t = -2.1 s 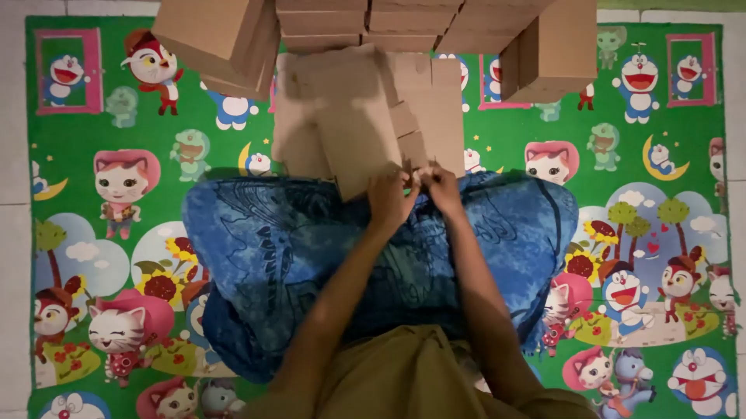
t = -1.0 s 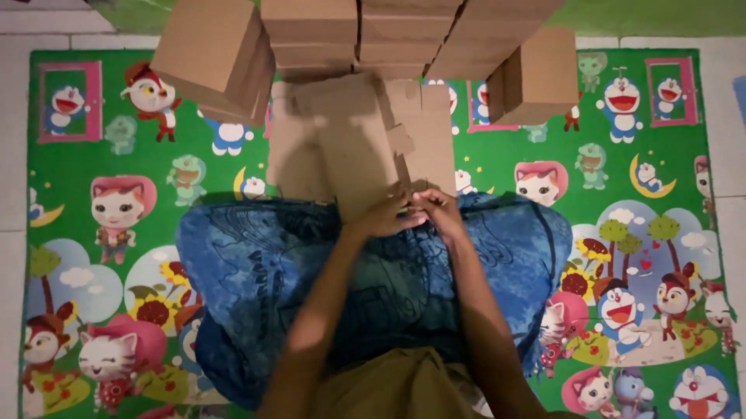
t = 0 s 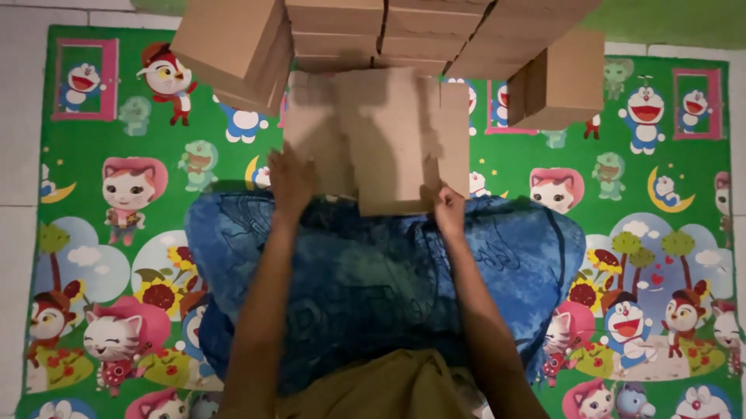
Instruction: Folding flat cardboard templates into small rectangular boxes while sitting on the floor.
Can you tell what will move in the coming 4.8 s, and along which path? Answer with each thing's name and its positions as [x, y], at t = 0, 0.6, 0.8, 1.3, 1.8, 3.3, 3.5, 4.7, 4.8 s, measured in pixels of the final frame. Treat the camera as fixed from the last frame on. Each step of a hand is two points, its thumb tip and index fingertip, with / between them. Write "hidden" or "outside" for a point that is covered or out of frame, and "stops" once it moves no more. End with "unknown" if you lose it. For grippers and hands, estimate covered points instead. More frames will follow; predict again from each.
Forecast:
brown cardboard box template: [390, 142] [400, 139] [399, 141] [400, 136] [399, 126] [392, 150] [393, 149] [415, 162] [417, 164]
stack of folded cardboard boxes: [235, 49] [235, 49] [239, 58] [237, 67] stops
left hand: [312, 161]/[287, 142] [293, 135]/[264, 121] [287, 121]/[253, 108] [355, 147]/[329, 124] [459, 128]/[421, 102] [427, 178]/[420, 164] [444, 187]/[425, 206] [374, 266]/[376, 246] [368, 258]/[370, 239]
right hand: [439, 199]/[440, 203] [430, 211]/[428, 211] [430, 207]/[428, 210] [427, 196]/[431, 200] [447, 166]/[443, 168] [428, 164]/[433, 169] [430, 158]/[438, 156] [454, 140]/[446, 129] [438, 135]/[445, 99]

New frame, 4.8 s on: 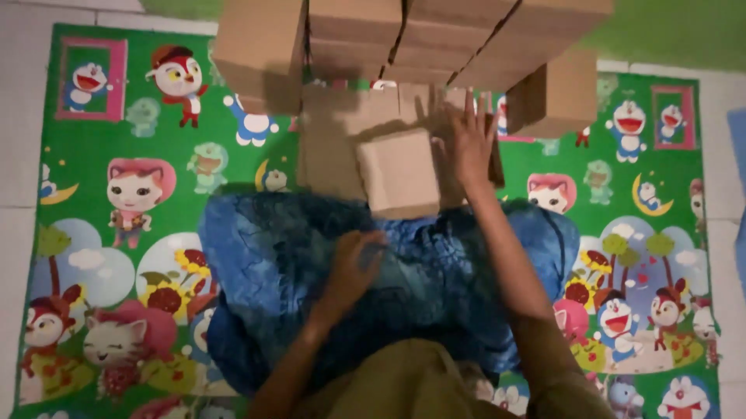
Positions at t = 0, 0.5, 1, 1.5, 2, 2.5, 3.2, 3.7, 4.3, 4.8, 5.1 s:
brown cardboard box template: [420, 169] [423, 152] [410, 157] [406, 155] [387, 158] [385, 163] [386, 161] [382, 160] [385, 161] [409, 149] [404, 147]
left hand: [380, 256]/[382, 237] [449, 202]/[456, 178] [424, 195]/[418, 196] [422, 194]/[421, 192] [401, 189]/[400, 184] [407, 190]/[409, 185] [407, 191]/[412, 190] [403, 193]/[407, 190] [403, 194]/[399, 194] [410, 169]/[403, 171] [358, 157]/[365, 145]
right hand: [438, 142]/[445, 108] [456, 188]/[457, 190] [450, 185]/[449, 183] [450, 183]/[450, 184] [420, 193]/[422, 193] [414, 194]/[414, 195] [411, 197]/[414, 199] [408, 202]/[411, 199] [419, 196]/[432, 193] [432, 187]/[442, 183] [420, 198]/[429, 177]

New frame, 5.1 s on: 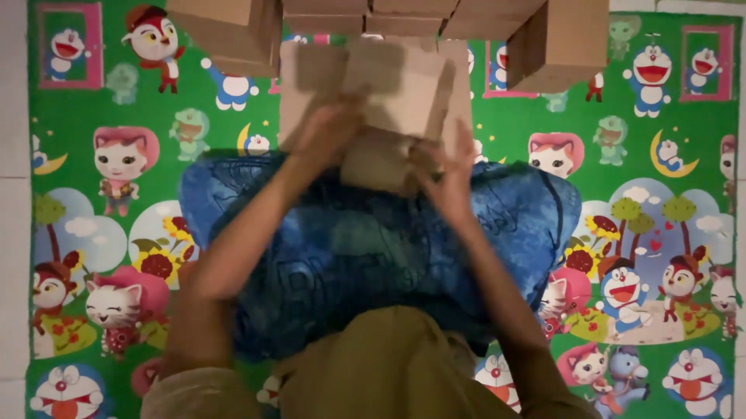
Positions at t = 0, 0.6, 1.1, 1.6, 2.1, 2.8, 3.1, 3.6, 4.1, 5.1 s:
brown cardboard box template: [394, 111] [380, 111] [383, 117] [386, 121] [403, 132] [404, 124] [397, 136] [396, 131] [389, 137] [360, 142]
left hand: [348, 123]/[355, 110] [349, 165]/[346, 158] [350, 136]/[349, 130] [368, 177]/[361, 152] [363, 196]/[350, 168] [442, 203]/[437, 189] [429, 191]/[429, 183] [447, 201]/[428, 194] [436, 196]/[420, 193] [399, 164]/[393, 164]
right hand: [410, 168]/[419, 145] [427, 171]/[433, 154] [420, 126]/[420, 125] [423, 172]/[427, 138] [468, 129]/[471, 110] [465, 135]/[467, 122] [457, 140]/[461, 125] [457, 137]/[461, 124] [458, 134]/[457, 130] [410, 151]/[409, 149]

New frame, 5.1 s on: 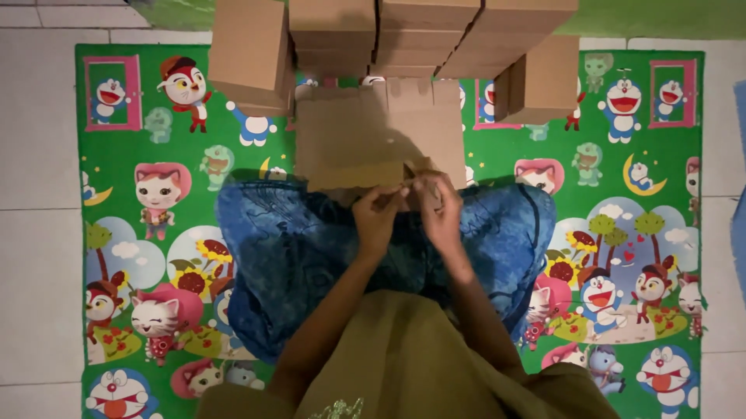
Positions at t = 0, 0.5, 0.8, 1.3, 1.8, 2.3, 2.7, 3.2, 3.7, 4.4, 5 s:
brown cardboard box template: [367, 172] [381, 170] [370, 166] [417, 163] [412, 148] [409, 145] [410, 146] [411, 148] [409, 152] [400, 161] [406, 154]
left hand: [405, 190]/[399, 189] [402, 192]/[394, 181] [392, 176]/[393, 144] [367, 211]/[366, 203] [400, 216]/[402, 205] [394, 206]/[388, 201] [400, 210]/[400, 204] [407, 208]/[406, 194] [414, 219]/[408, 202] [356, 191]/[355, 188] [381, 185]/[366, 174]
right hand: [415, 182]/[414, 180] [409, 206]/[400, 193] [413, 166]/[414, 140] [371, 167]/[353, 153] [409, 224]/[419, 215] [418, 209]/[420, 204] [404, 206]/[411, 205] [416, 209]/[412, 207] [412, 207]/[413, 204] [432, 190]/[435, 185] [419, 188]/[440, 170]

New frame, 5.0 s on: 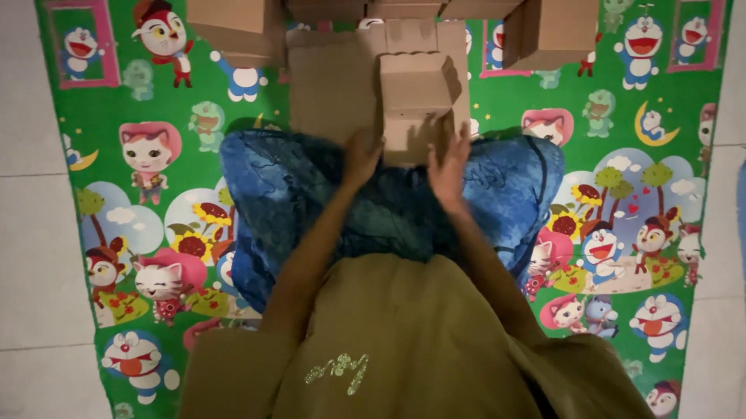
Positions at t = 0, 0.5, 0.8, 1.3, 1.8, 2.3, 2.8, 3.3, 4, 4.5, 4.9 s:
brown cardboard box template: [415, 107] [404, 94] [396, 102] [392, 106] [400, 104] [403, 104] [400, 104] [399, 107] [403, 108] [408, 109] [402, 105]
left hand: [387, 142]/[372, 130] [372, 147]/[367, 123] [376, 141]/[371, 133] [381, 157]/[364, 140] [363, 120]/[361, 114] [380, 149]/[369, 128] [422, 147]/[424, 133] [436, 154]/[434, 147] [389, 164]/[390, 157] [372, 82]/[366, 62] [385, 79]/[375, 62]
right hand: [429, 146]/[452, 125] [438, 148]/[438, 136] [430, 146]/[441, 144] [403, 162]/[422, 125] [424, 118]/[429, 108] [414, 135]/[432, 118] [450, 148]/[447, 144] [437, 154]/[437, 149] [435, 152]/[443, 137] [441, 145]/[434, 135] [425, 96]/[439, 102]

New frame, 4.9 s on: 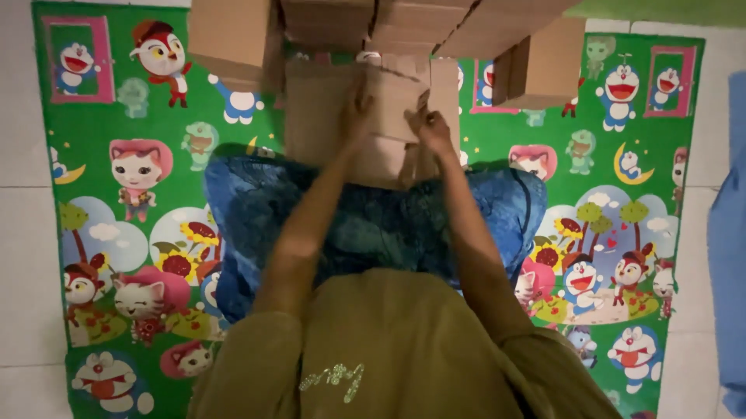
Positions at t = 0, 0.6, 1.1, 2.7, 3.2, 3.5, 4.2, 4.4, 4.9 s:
brown cardboard box template: [387, 126] [383, 130] [376, 155] hidden hidden hidden hidden hidden hidden
flat brown cardboard template: [317, 109] [317, 109] [317, 109] [317, 109] [392, 131] [393, 134] [373, 119] [361, 91] [374, 74]
left hand: [371, 102]/[362, 86] [340, 116]/[347, 87] [316, 162]/[314, 140] unknown
right hand: [408, 118]/[421, 124] [428, 126]/[428, 103] [416, 187]/[405, 166] [426, 166]/[425, 153] [460, 145]/[470, 132] [462, 147]/[471, 133] [424, 155]/[425, 140] [408, 133]/[408, 103] [420, 61]/[416, 45]

